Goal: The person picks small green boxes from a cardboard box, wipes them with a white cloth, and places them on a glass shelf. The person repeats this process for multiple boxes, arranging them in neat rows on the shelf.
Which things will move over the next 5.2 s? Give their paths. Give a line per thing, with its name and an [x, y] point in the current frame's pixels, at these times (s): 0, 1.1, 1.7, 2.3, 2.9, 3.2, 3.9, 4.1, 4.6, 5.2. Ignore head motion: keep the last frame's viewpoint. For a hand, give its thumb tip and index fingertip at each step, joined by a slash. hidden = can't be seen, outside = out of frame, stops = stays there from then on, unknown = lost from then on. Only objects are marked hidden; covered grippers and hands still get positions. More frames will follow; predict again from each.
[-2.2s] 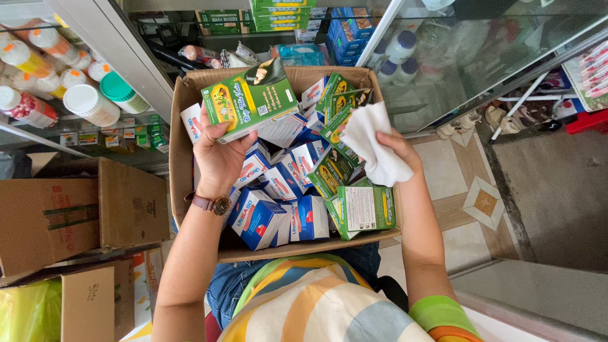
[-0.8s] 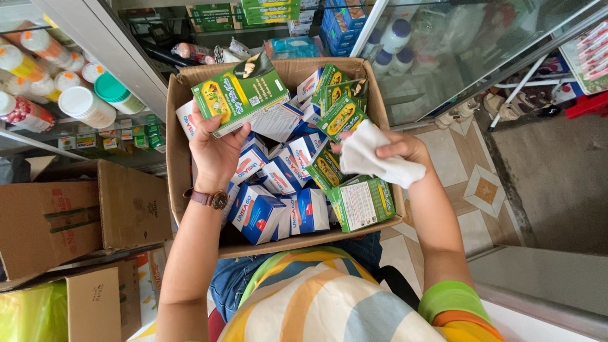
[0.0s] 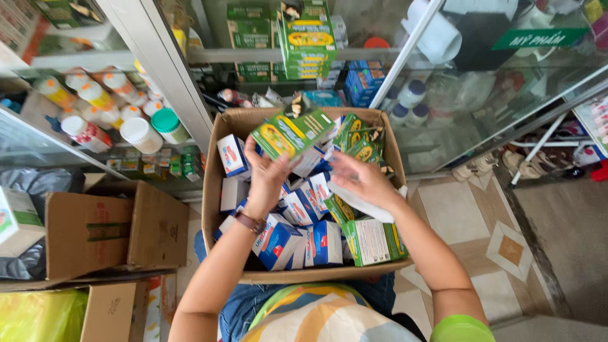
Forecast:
small green box: [293, 131] [310, 17] [310, 20] hidden hidden hidden hidden hidden hidden hidden
stack of small green boxes: [307, 43] [307, 43] [321, 35] outside [320, 26] [320, 25] [315, 28] stops
left hand: [284, 157]/[258, 134] [310, 162]/[305, 144] [308, 100]/[304, 89] [291, 45]/[282, 44] [302, 46]/[280, 12] [296, 51]/[274, 18] [199, 16]/[191, 14] [198, 9]/[189, 8] [269, 27]/[267, 35] [287, 65]/[303, 56]
right hand: [336, 181]/[334, 153] [335, 10]/[338, 27] [314, 37]/[313, 18] outside [338, 43]/[340, 19] [324, 73]/[336, 39] [352, 145]/[346, 123] [352, 155]/[342, 131] [316, 78]/[314, 58] [365, 58]/[359, 15]

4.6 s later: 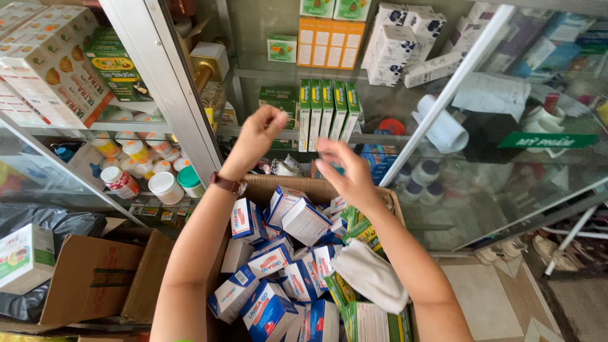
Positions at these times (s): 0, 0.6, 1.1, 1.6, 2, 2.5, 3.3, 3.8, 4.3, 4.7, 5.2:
stack of small green boxes: [328, 114] [328, 114] [332, 116] [328, 115] [328, 115] [329, 108] [333, 106] [332, 111] [193, 181] [62, 146] [64, 86]
left hand: [284, 117]/[283, 123] [298, 148]/[312, 143] [294, 119]/[307, 74] [300, 117]/[311, 100] [303, 112]/[295, 89] [301, 97]/[314, 99] [302, 95]/[304, 88] [322, 141]/[296, 80] [191, 233]/[133, 161] [129, 263]/[72, 240] [193, 289]/[161, 256]
right hand: [320, 164]/[320, 147] [368, 148]/[361, 116] [359, 123]/[362, 80] [357, 122]/[347, 104] [360, 106]/[351, 101] [371, 114]/[362, 110] [365, 105]/[342, 100] [367, 113]/[348, 100] [216, 225]/[218, 146] [77, 189]/[97, 115] [67, 116]/[92, 56]

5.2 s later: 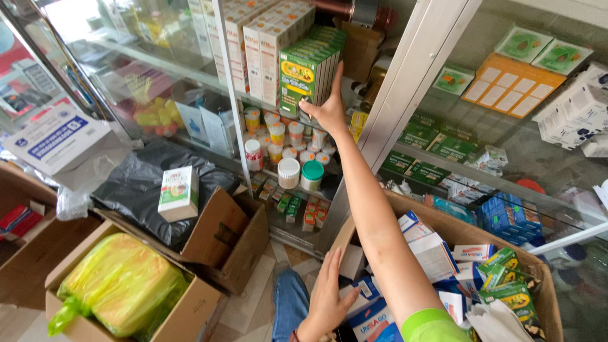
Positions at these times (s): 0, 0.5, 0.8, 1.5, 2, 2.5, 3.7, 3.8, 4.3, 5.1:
white cloth: [499, 322] [499, 322] [499, 322] outside [478, 339] [577, 277] [447, 257] [446, 260] [466, 262] [439, 254]
small green box: outside outside outside outside [487, 333] [502, 314] [452, 221] [453, 224] [440, 280] [439, 305]
left hand: [358, 291]/[337, 248] [357, 290]/[338, 249] [356, 283]/[338, 245] [492, 297]/[492, 284] outside [501, 313]/[496, 299] [465, 270]/[472, 252] [467, 266]/[473, 252] [462, 274]/[450, 241] [441, 241]/[447, 238]
right hand: [302, 103]/[343, 60] [300, 100]/[339, 72] [311, 142]/[332, 95] [508, 336]/[505, 300] outside/[491, 313] outside [490, 281]/[517, 252] [483, 279]/[501, 259] [500, 263]/[520, 256] [505, 290]/[503, 266]

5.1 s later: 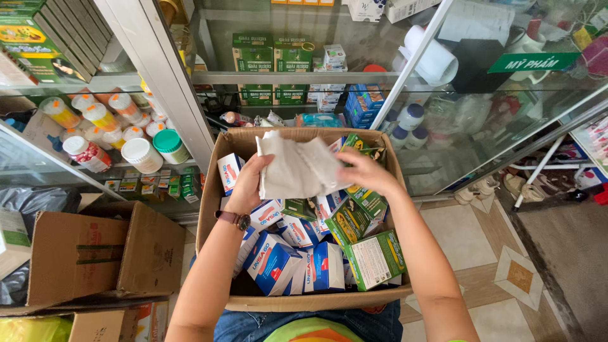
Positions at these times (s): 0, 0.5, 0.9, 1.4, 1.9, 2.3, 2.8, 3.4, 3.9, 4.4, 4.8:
white cloth: [298, 167] [286, 175] [320, 173] [314, 185] [317, 183] [317, 186] [318, 186] [292, 191] [290, 190] [290, 190] [310, 188]
left hand: [269, 157]/[277, 152] [262, 166]/[249, 154] [265, 177]/[265, 175] [272, 175]/[267, 178] [272, 178]/[251, 157] [284, 202]/[278, 176] [284, 198]/[281, 171] [279, 189]/[276, 166] [279, 189]/[275, 165] [281, 188]/[274, 160] [306, 204]/[298, 163]
right hand: [336, 173]/[334, 153] [322, 184]/[325, 175] [384, 163]/[381, 160] [350, 186]/[353, 179] [363, 175]/[358, 168] [371, 171]/[360, 169] [376, 169]/[365, 165] [301, 209]/[303, 187] [301, 214]/[298, 189] [296, 213]/[299, 187] [329, 179]/[317, 182]

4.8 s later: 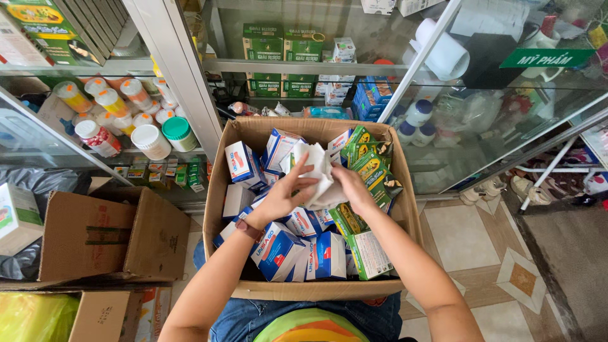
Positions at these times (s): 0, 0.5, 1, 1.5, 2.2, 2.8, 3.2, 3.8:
white cloth: [316, 177] [318, 165] [300, 171] [346, 149] [330, 165] [344, 151] [338, 157] [336, 176]
small green box: [307, 205] [307, 205] [307, 205] [307, 205] [312, 152] [323, 165] [310, 150] [310, 163]
left hand: [313, 191]/[306, 150] [309, 177]/[286, 145] [299, 167]/[300, 151] [319, 160]/[323, 136] [301, 156]/[304, 145] [322, 170]/[324, 149] [312, 169]/[318, 144] [303, 149]/[301, 131]
right hand: [335, 169]/[323, 172] [338, 169]/[336, 170] [306, 192]/[311, 160] [340, 155]/[341, 124] [319, 175]/[331, 139] [334, 161]/[343, 132] [332, 178]/[335, 152] [328, 184]/[338, 143]

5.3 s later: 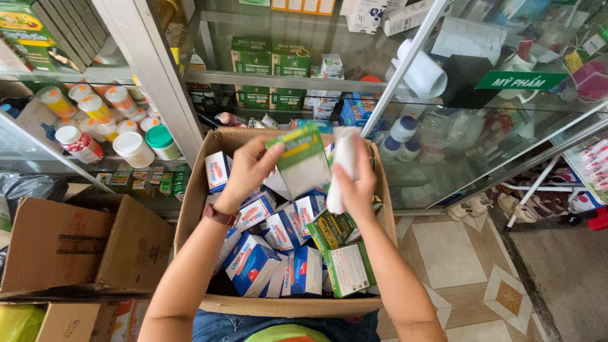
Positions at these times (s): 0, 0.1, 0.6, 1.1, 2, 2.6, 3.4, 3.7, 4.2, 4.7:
white cloth: [342, 171] [365, 162] [377, 157] [372, 159] [408, 146] [301, 166] [332, 172] [313, 171] [333, 173] [315, 173]
small green box: [299, 158] [302, 127] [315, 80] stops
small green box: [350, 269] [350, 269] [350, 269] [350, 269] [340, 232] [293, 161] [296, 172] [292, 177] [290, 175] [285, 160]
left hand: [281, 147]/[283, 141] [284, 136]/[282, 120] [307, 103]/[313, 85] [320, 149]/[317, 144] [329, 227]/[328, 204] [279, 169]/[302, 158] [300, 185]/[305, 164] [297, 187]/[300, 160] [290, 176]/[295, 161] [297, 175]/[297, 160]
right hand: [336, 166]/[358, 137] [363, 153]/[387, 131] [374, 150]/[395, 130] [368, 151]/[389, 131] [404, 143]/[438, 125] [292, 192]/[302, 157] [329, 170]/[336, 145] [311, 193]/[309, 169] [332, 170]/[332, 149] [307, 196]/[316, 163]

